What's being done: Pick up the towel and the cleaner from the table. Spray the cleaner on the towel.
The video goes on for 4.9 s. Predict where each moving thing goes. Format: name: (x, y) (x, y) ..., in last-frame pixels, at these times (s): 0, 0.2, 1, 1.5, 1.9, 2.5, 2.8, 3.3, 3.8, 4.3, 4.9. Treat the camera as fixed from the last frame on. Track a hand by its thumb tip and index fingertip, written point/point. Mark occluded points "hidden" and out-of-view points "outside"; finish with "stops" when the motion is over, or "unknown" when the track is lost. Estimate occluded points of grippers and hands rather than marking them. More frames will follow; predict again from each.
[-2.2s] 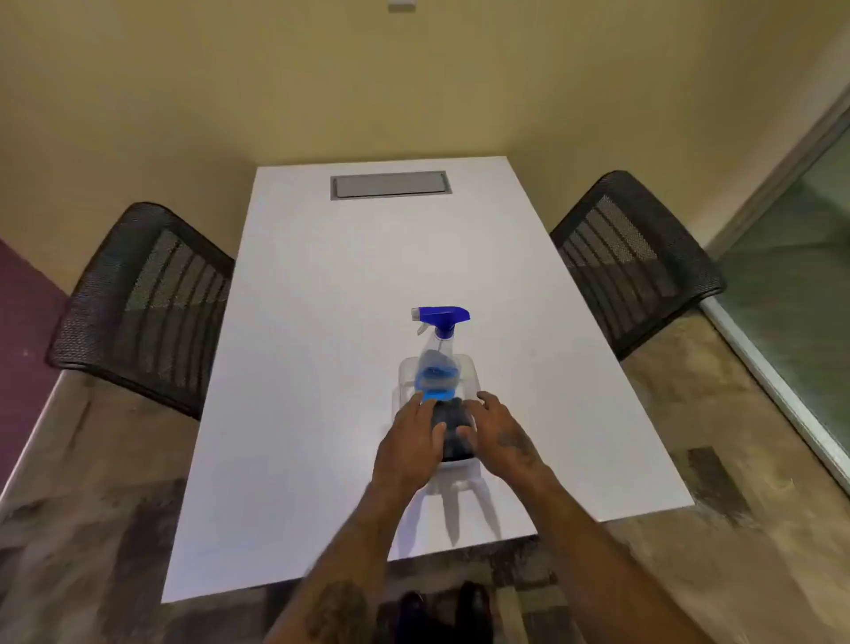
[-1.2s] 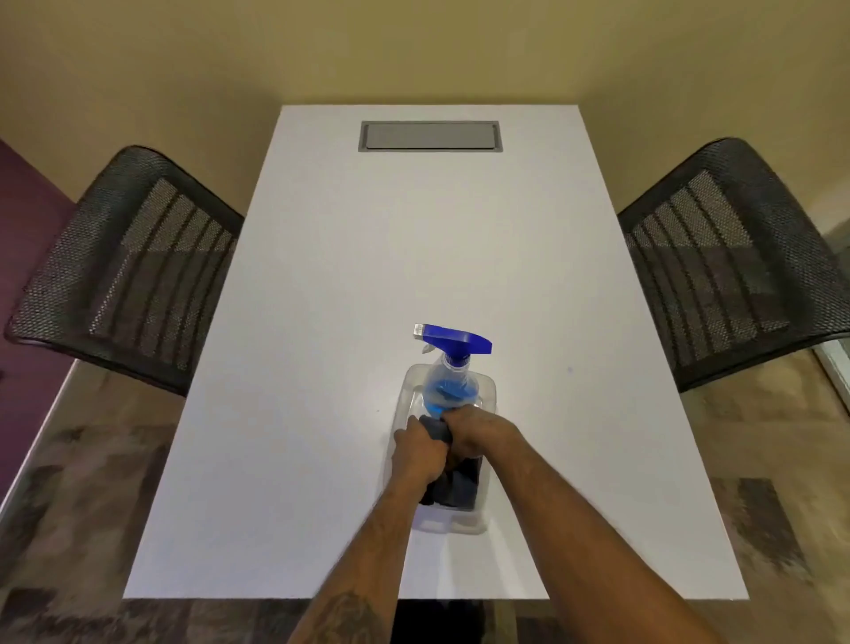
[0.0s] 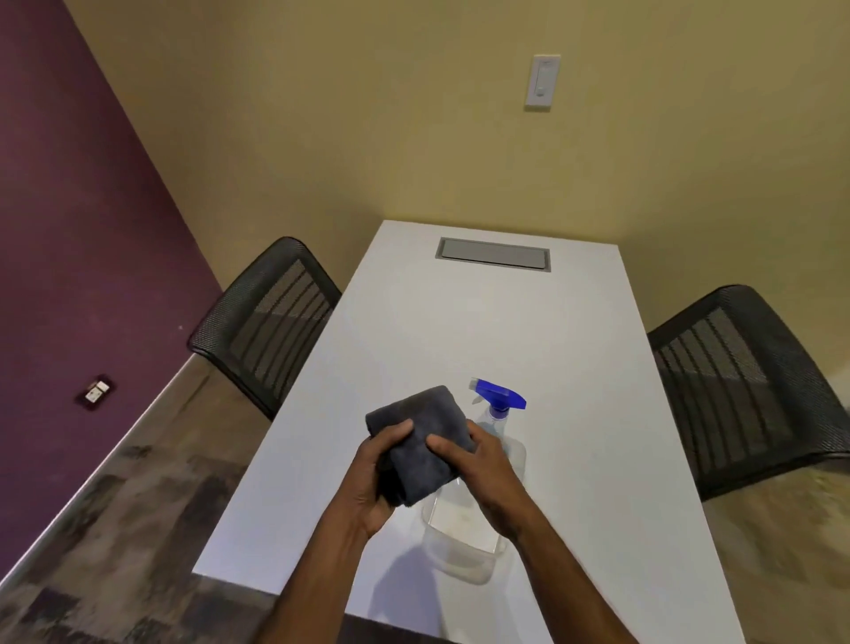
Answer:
dark grey folded towel: (420, 442) (400, 435) (374, 385) (356, 350) (351, 345) (349, 346) (347, 345) (348, 352) (354, 379) (341, 401) (336, 400)
spray bottle of blue cleaner: (493, 422) (493, 422) (481, 431) (456, 438) (417, 466) (417, 475) (420, 480) (435, 490) (486, 438) (481, 429) (472, 433)
left hand: (420, 426)/(430, 426) (394, 420)/(411, 422) (352, 357)/(376, 367) (336, 320)/(362, 330) (335, 317)/(361, 325) (330, 318)/(358, 322) (328, 317)/(355, 321) (327, 323)/(355, 329) (331, 350)/(358, 357) (321, 375)/(342, 380) (314, 373)/(341, 381)
right hand: (428, 432)/(430, 422) (435, 438)/(443, 418) (469, 396)/(482, 385) (412, 364)/(429, 369) (373, 375)/(391, 396) (371, 390)/(395, 407) (379, 392)/(393, 419) (398, 405)/(412, 429) (492, 388)/(485, 386) (479, 386)/(477, 381) (487, 404)/(489, 388)

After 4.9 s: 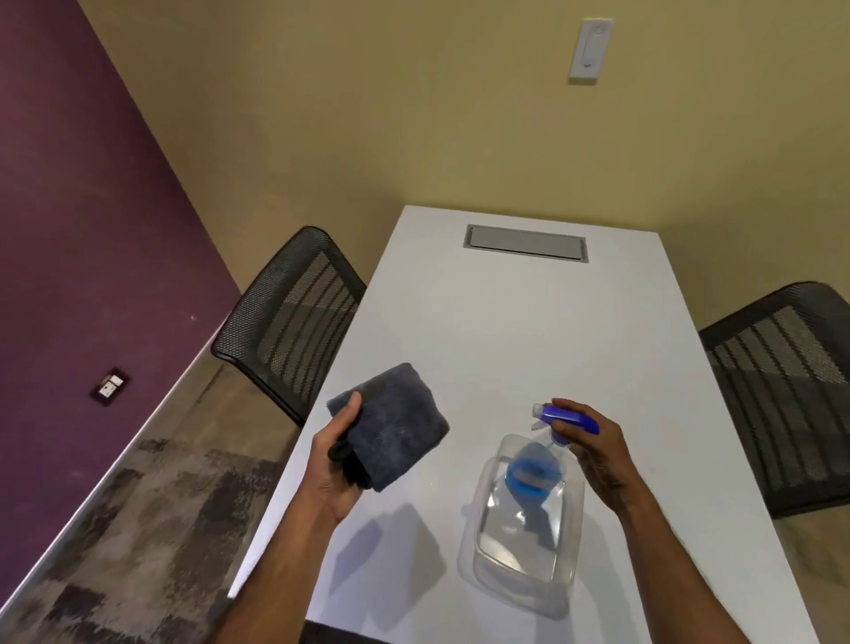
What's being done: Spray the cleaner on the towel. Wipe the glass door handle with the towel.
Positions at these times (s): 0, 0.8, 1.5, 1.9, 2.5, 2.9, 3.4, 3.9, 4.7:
dark grey folded towel: (390, 425) (277, 543) hidden hidden hidden hidden hidden hidden hidden
spray bottle of blue cleaner: (541, 458) (571, 527) hidden hidden hidden hidden hidden hidden hidden
left hand: (368, 397)/(393, 400) (219, 535)/(266, 507) unknown
right hand: (556, 425)/(554, 404) (376, 492)/(353, 466) unknown

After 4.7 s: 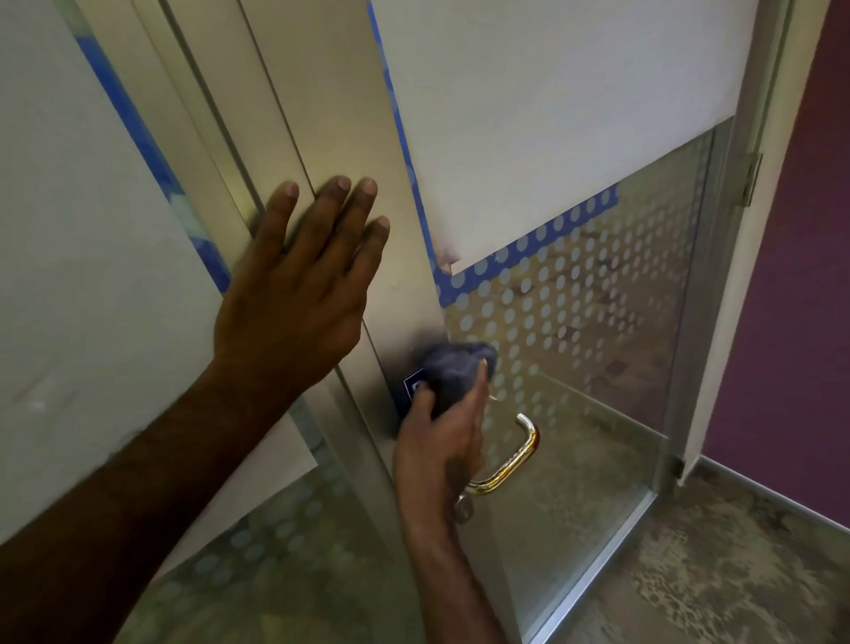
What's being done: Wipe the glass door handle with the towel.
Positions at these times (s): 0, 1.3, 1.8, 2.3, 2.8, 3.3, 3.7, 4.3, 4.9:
dark grey folded towel: (449, 378) (534, 519) (526, 434) (494, 465) (591, 458) (519, 493) (408, 566) outside outside
left hand: (361, 264)/(372, 199) (363, 265)/(365, 200) (358, 258)/(362, 199) (356, 260)/(362, 200) (352, 263)/(361, 202) (353, 271)/(364, 214) (353, 263)/(363, 205) (424, 323)/(405, 287) outside
right hand: (424, 382)/(488, 354) (530, 548)/(530, 474) (543, 476)/(512, 403) (485, 515)/(463, 447) (583, 493)/(608, 421) (502, 532)/(536, 459) (418, 622)/(412, 523) outside/(620, 629) outside

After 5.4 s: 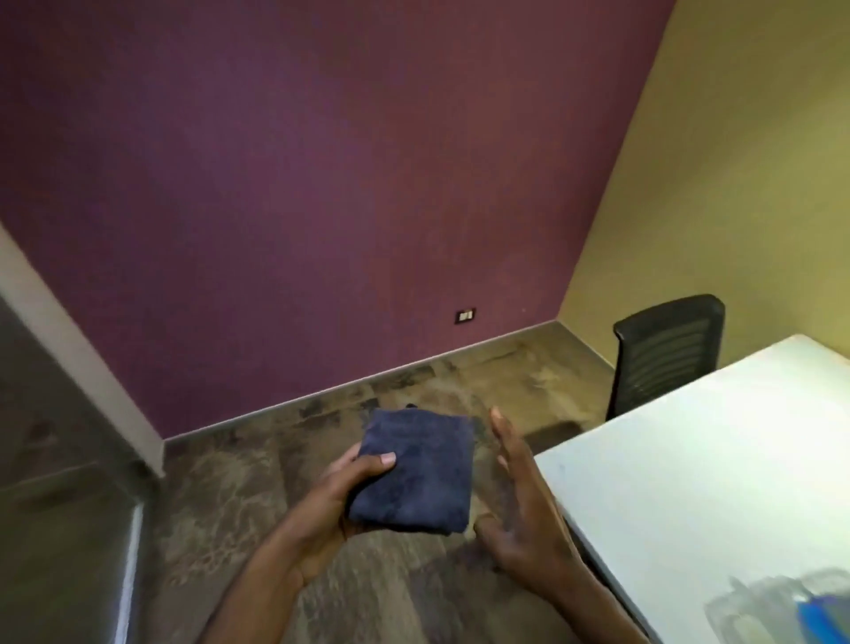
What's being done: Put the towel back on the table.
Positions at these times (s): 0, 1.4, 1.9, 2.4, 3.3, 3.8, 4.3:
dark grey folded towel: (416, 470) outside outside outside outside outside outside
left hand: (397, 461)/(402, 434) outside outside/(829, 601) outside/(828, 608) outside outside/(841, 639) outside/(848, 637)
right hand: (475, 507)/(486, 416) outside outside outside outside outside outside

